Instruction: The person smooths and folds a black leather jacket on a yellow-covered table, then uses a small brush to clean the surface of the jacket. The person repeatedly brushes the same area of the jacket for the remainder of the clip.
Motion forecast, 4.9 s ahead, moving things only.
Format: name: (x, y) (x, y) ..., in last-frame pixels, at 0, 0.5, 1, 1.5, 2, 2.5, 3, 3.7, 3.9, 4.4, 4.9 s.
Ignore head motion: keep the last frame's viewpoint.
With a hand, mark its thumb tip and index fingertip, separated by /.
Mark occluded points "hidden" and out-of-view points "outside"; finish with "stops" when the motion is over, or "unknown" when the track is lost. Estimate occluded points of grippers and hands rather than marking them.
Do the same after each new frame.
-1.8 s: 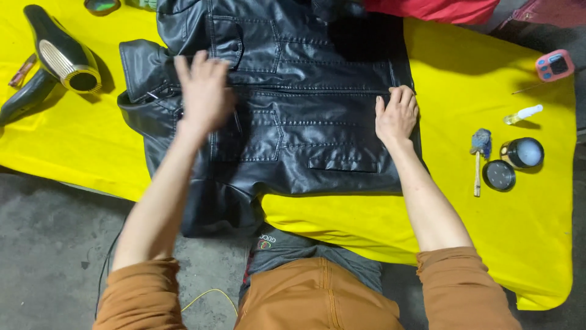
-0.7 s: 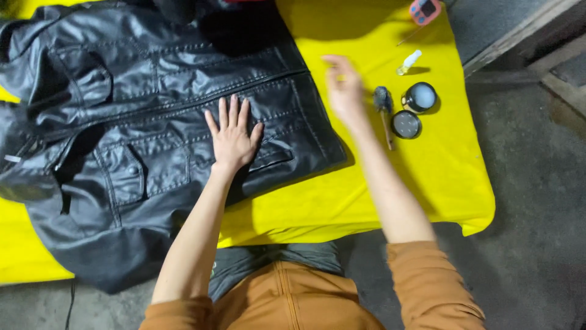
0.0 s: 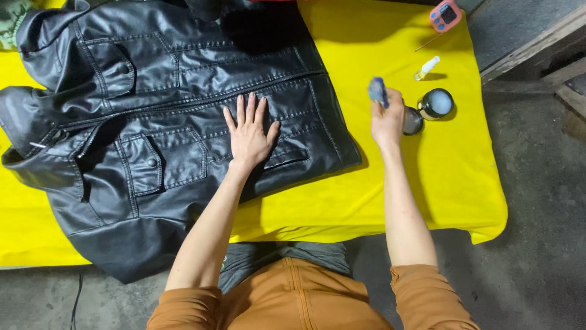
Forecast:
small brush with blue cloth-wrapped head: (378, 93) (250, 133) (263, 134) (261, 145) (261, 149) (419, 87) (442, 97) (280, 103) (297, 114) (300, 99) (293, 102)
left hand: (279, 123)/(264, 98) (253, 123)/(248, 113) (266, 130)/(262, 108) (263, 134)/(261, 125) (260, 131)/(259, 126) (262, 130)/(245, 109) (261, 135)/(243, 114) (268, 142)/(251, 117) (274, 142)/(252, 117) (277, 145)/(253, 113) (278, 144)/(253, 112)
right hand: (374, 101)/(382, 92) (264, 136)/(260, 122) (275, 137)/(274, 127) (269, 146)/(269, 135) (266, 147)/(260, 139) (419, 90)/(420, 86) (443, 101)/(444, 94) (288, 108)/(284, 100) (306, 118)/(302, 111) (306, 106)/(304, 99) (300, 106)/(297, 98)

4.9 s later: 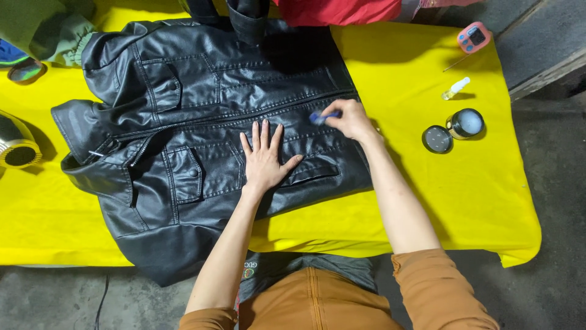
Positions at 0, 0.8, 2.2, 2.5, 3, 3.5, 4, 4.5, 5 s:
small brush with blue cloth-wrapped head: (323, 117) (322, 125) (332, 121) (329, 122) (334, 110) (328, 124) (325, 115) (328, 120) (321, 116)
right hand: (326, 121)/(323, 113) (326, 131)/(322, 123) (335, 126)/(331, 119) (333, 126)/(328, 120) (337, 115)/(333, 109) (332, 127)/(326, 121) (328, 118)/(324, 111) (331, 123)/(327, 116) (323, 120)/(318, 113)

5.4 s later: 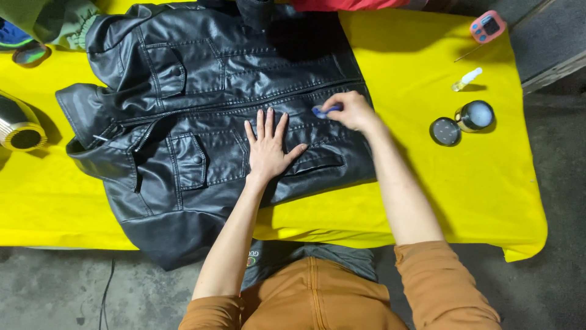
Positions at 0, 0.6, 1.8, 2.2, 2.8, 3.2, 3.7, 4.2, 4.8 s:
small brush with blue cloth-wrapped head: (326, 110) (329, 101) (348, 100) (504, 99) (480, 116) (346, 104) (335, 107) (352, 100) (346, 98)
right hand: (329, 114)/(324, 108) (332, 107)/(328, 100) (350, 105)/(347, 97) (502, 104)/(501, 97) (484, 122)/(479, 116) (347, 111)/(346, 101) (338, 112)/(336, 105) (354, 105)/(351, 97) (348, 103)/(347, 97)

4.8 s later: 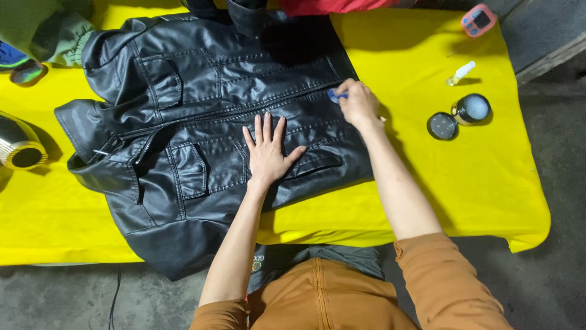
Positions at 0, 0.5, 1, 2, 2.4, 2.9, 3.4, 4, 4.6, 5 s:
small brush with blue cloth-wrapped head: (338, 95) (326, 112) (322, 112) (334, 107) (336, 97) (323, 112) (331, 99) (329, 98) (333, 100) (328, 111)
right hand: (340, 100)/(339, 94) (328, 114)/(324, 108) (324, 116)/(320, 108) (337, 108)/(333, 103) (338, 102)/(336, 95) (329, 118)/(322, 111) (333, 102)/(330, 94) (332, 102)/(329, 94) (335, 105)/(333, 97) (329, 116)/(326, 106)

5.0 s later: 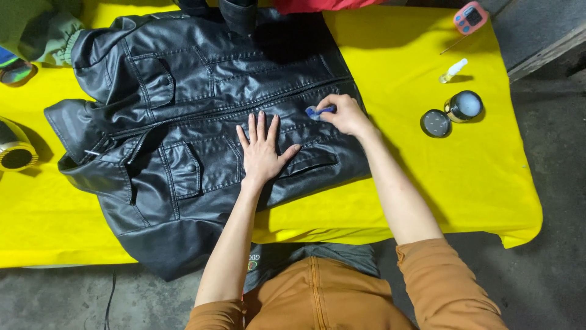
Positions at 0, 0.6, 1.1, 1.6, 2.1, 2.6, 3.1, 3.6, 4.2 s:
small brush with blue cloth-wrapped head: (320, 111) (472, 101) (468, 102) (311, 109) (305, 103) (300, 122) (309, 109) (300, 105) (305, 102)
left hand: (301, 147)/(277, 117) (297, 145)/(276, 114) (299, 146)/(277, 115) (303, 146)/(268, 112) (303, 148)/(265, 112) (302, 149)/(270, 113) (302, 149)/(277, 116) stops
right hand: (321, 115)/(318, 106) (477, 104)/(474, 99) (480, 102)/(472, 98) (316, 109)/(312, 102) (309, 107)/(305, 101) (303, 126)/(297, 119) (313, 115)/(309, 107) (305, 109)/(301, 102) (309, 108)/(305, 101)

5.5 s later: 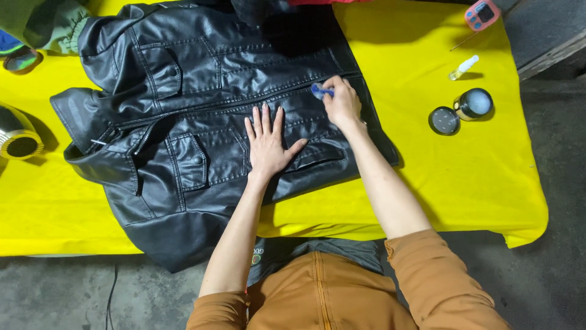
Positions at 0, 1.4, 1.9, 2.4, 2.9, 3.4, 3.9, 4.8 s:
small brush with blue cloth-wrapped head: (322, 92) (343, 91) (330, 90) (324, 90) (339, 86) (310, 109) (322, 94) (306, 109)
right hand: (325, 96)/(323, 89) (346, 95)/(346, 88) (335, 98)/(333, 88) (329, 96)/(327, 88) (344, 91)/(344, 83) (313, 114)/(309, 106) (328, 100)/(325, 91) (311, 112)/(305, 104)

